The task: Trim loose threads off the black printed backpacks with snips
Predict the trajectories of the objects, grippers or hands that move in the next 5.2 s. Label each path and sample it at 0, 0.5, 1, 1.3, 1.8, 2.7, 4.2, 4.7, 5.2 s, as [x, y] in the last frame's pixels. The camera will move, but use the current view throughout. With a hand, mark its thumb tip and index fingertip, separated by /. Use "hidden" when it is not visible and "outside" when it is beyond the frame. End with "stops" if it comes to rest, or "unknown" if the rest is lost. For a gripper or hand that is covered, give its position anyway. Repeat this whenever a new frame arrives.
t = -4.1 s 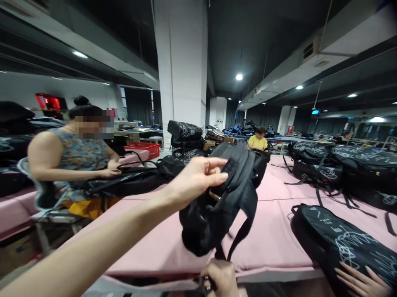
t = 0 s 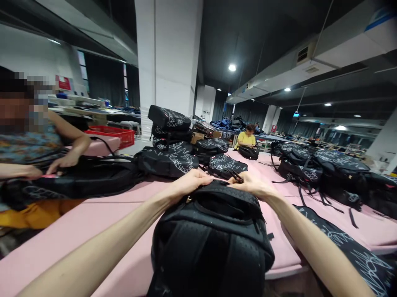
black printed backpack: [211, 243] [219, 256] [223, 260] [216, 253] [215, 247] outside [196, 270] [199, 283] [189, 281]
black thread snips: [236, 177] [251, 183] [252, 185] [280, 185] [263, 211] [233, 262] [234, 205] stops
left hand: [219, 179]/[210, 190] [240, 226]/[231, 222] [246, 251]/[225, 244] [235, 214]/[224, 204] [181, 194]/[183, 204] [191, 246]/[198, 253] [177, 203]/[180, 206] unknown
right hand: [227, 187]/[228, 191] [240, 194]/[242, 198] [239, 193]/[242, 196] [263, 184]/[260, 195] [247, 217]/[241, 209] [225, 252]/[228, 260] [230, 205]/[226, 209] stops

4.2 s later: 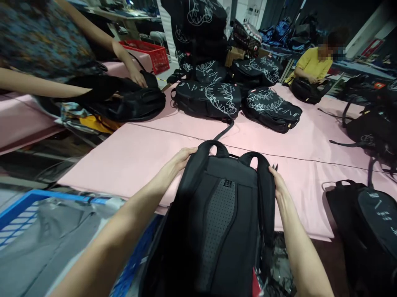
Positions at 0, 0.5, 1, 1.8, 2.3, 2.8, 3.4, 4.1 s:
black printed backpack: [217, 223] [220, 226] [209, 233] [219, 255] [218, 263] [214, 244] [214, 244] [216, 248]
black thread snips: [275, 168] [276, 170] [276, 172] [310, 223] [308, 256] [283, 250] [261, 245] [259, 244]
right hand: [268, 167]/[261, 168] [269, 168]/[258, 169] [268, 168]/[260, 172] [297, 218]/[288, 209] [292, 249]/[285, 238] unknown

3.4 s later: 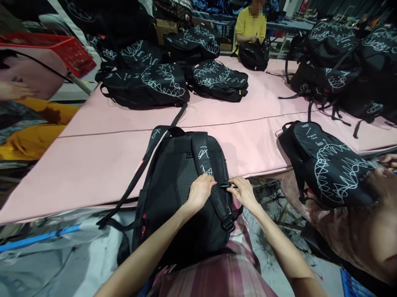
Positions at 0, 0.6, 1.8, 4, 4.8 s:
black printed backpack: [185, 196] [184, 197] [189, 169] [183, 191] [177, 198]
black thread snips: [226, 185] [223, 184] [231, 138] [238, 153] [232, 157]
left hand: [214, 181]/[214, 185] [216, 182]/[216, 189] [222, 125]/[214, 129] [145, 140]/[158, 145] [185, 156]/[184, 152]
right hand: [228, 188]/[228, 183] [224, 187]/[224, 183] [257, 134]/[251, 133] [230, 156]/[221, 157] [224, 159]/[214, 162]

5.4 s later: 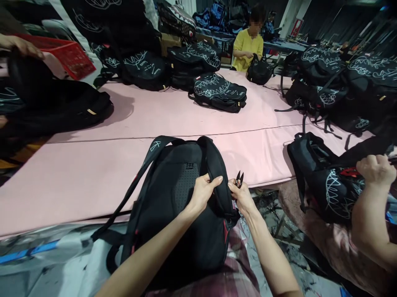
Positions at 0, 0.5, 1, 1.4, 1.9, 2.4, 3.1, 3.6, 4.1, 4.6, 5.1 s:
black printed backpack: [181, 210] [183, 211] [182, 210] [182, 207] [179, 207] [178, 210] [176, 212] [179, 222] [176, 224] [184, 211] [197, 216]
black thread snips: [239, 180] [229, 184] [237, 178] [237, 178] [235, 203] [256, 203] [254, 203] [259, 209] [257, 218] [227, 273] [250, 275]
left hand: [224, 178]/[222, 179] [222, 181]/[221, 181] [222, 182]/[221, 181] [221, 182]/[221, 182] [217, 167]/[218, 170] [117, 242]/[124, 235] unknown
right hand: [227, 183]/[231, 189] [225, 183]/[224, 186] [225, 182]/[229, 188] [225, 183]/[230, 189] [225, 203]/[229, 209] [244, 200]/[247, 204] [244, 202]/[250, 207] [244, 205]/[252, 209] [244, 220]/[246, 214] [216, 274]/[226, 260] [242, 275]/[244, 266]

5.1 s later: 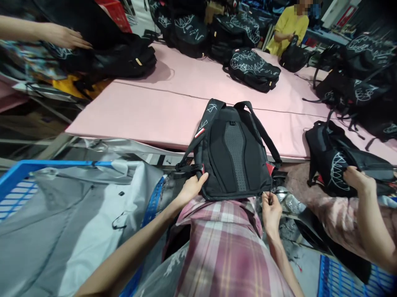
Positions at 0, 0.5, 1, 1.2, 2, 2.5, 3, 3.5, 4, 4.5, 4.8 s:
black printed backpack: [234, 153] [240, 147] stops
black thread snips: [270, 198] [241, 192] [237, 187] [231, 189] hidden hidden hidden hidden [222, 182] [252, 180] [273, 179]
left hand: [208, 175]/[207, 178] [215, 168]/[212, 170] [220, 189]/[216, 185] [212, 189]/[214, 186] [210, 181]/[212, 185] [210, 180]/[212, 185] [209, 180]/[211, 184] [210, 179]/[211, 184] [188, 175]/[190, 178] [119, 206]/[126, 203] [237, 194]/[229, 197]
right hand: [265, 195]/[264, 195] [235, 193]/[232, 195] [236, 191]/[239, 182] [232, 190]/[232, 185] [220, 183]/[221, 185] [222, 182]/[223, 184] [223, 183]/[221, 181] [222, 182]/[222, 183] [228, 180]/[227, 179] [269, 170]/[271, 165] [268, 179]/[269, 176]

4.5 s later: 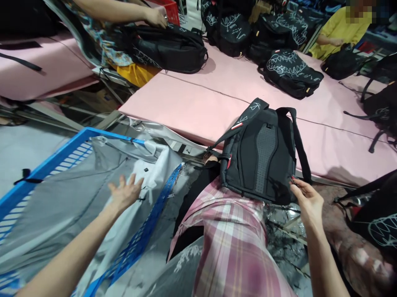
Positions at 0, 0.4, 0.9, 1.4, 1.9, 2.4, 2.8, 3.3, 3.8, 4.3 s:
black printed backpack: [259, 157] [259, 154] [255, 152] [264, 153] [283, 123] [275, 124] [266, 133] [255, 145] [265, 149] [272, 146]
black thread snips: [269, 192] [292, 196] [276, 197] [314, 204] [361, 165] [352, 164] [343, 172] [316, 181] [308, 196] [304, 199]
left hand: [143, 183]/[148, 182] [249, 202]/[240, 202] [219, 183]/[213, 188] [224, 154]/[233, 162] [240, 111]/[242, 120] [240, 122]/[233, 121] [234, 135]/[228, 130] [218, 166]/[218, 161] [255, 198]/[250, 204] [300, 182]/[296, 181]
right hand: [291, 186]/[293, 180] [286, 194]/[288, 191] [276, 194]/[276, 190] [305, 194]/[297, 198] [342, 154]/[337, 144] [334, 154]/[328, 143] [329, 162]/[322, 152] [304, 173]/[299, 173] [299, 188]/[296, 184] [301, 193]/[301, 190]

